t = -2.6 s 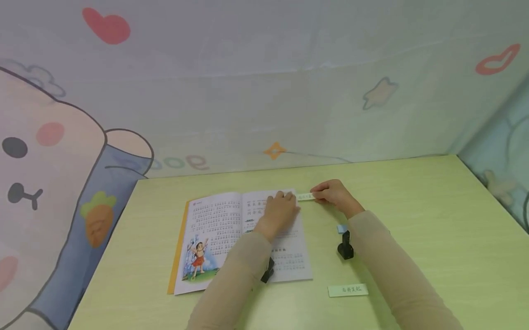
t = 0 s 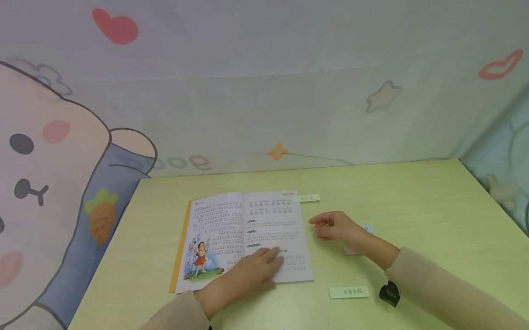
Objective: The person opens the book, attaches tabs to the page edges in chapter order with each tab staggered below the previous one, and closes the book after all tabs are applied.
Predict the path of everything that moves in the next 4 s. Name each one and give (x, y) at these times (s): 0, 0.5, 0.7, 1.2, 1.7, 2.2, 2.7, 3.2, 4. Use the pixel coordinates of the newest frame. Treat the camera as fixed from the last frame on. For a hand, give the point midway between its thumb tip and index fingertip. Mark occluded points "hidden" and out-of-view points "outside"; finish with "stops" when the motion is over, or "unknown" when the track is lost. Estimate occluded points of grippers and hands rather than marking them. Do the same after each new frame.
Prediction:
right hand: (308, 223) (305, 237) (304, 239) (304, 240) (304, 240) stops

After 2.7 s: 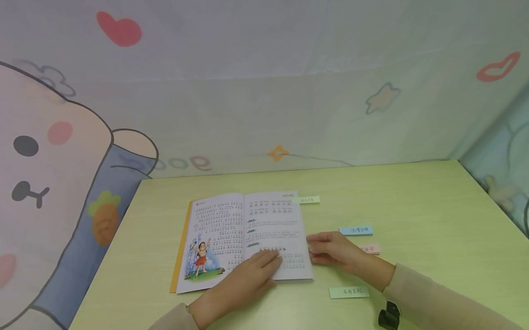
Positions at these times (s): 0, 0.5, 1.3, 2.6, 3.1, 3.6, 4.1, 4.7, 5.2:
pale green sticky tab: (307, 200) (307, 200) (307, 195) (278, 176) (254, 171) (232, 174) (204, 180) (185, 194) (184, 207)
right hand: (303, 239) (302, 237) (302, 236) (288, 229) (267, 230) (254, 234) (253, 239) (241, 247) (234, 257)

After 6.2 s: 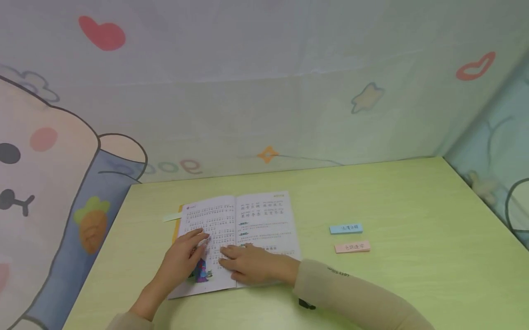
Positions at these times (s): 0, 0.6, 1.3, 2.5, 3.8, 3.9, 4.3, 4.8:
left hand: (209, 236) (233, 223) (236, 208) (236, 208) (253, 218) (258, 218) (277, 216) (301, 217)
right hand: (225, 262) (226, 263) (226, 258) (234, 290) (289, 239) (294, 235) (316, 223) (336, 219)

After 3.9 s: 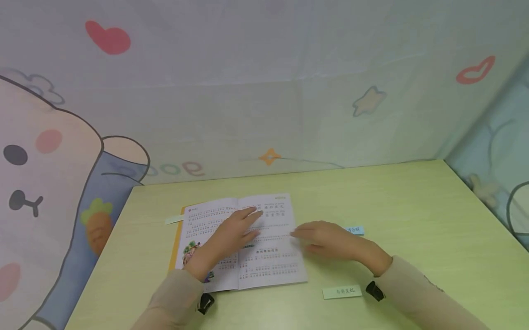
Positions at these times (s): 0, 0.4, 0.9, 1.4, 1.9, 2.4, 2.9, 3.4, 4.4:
blue sticky tab pad: (352, 231) (352, 231) (352, 231) (352, 231) (347, 231) (345, 232) (342, 229) (337, 228) (328, 246)
blue sticky tab: (352, 230) (352, 230) (352, 230) (352, 230) (347, 230) (345, 231) (342, 228) (337, 227) (328, 245)
left hand: (260, 219) (278, 218) (302, 219) (318, 221) (325, 224) (327, 227) (326, 226) (321, 227) (311, 244)
right hand: (295, 237) (317, 225) (337, 220) (346, 224) (345, 227) (343, 230) (341, 227) (338, 228) (328, 242)

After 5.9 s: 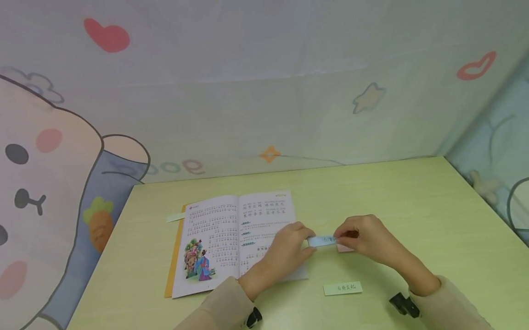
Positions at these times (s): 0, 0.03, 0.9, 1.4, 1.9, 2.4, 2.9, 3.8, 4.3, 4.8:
blue sticky tab pad: (324, 241) (324, 241) (323, 239) (326, 242) (345, 259) (341, 270) stops
blue sticky tab: (325, 240) (325, 240) (325, 237) (328, 239) (333, 224) (332, 222) (323, 218) (307, 225) stops
left hand: (311, 237) (311, 237) (308, 236) (310, 239) (326, 253) (323, 265) (306, 247) (280, 232) (289, 230) (289, 231)
right hand: (330, 237) (330, 237) (327, 243) (337, 233) (339, 220) (337, 218) (327, 212) (310, 218) stops

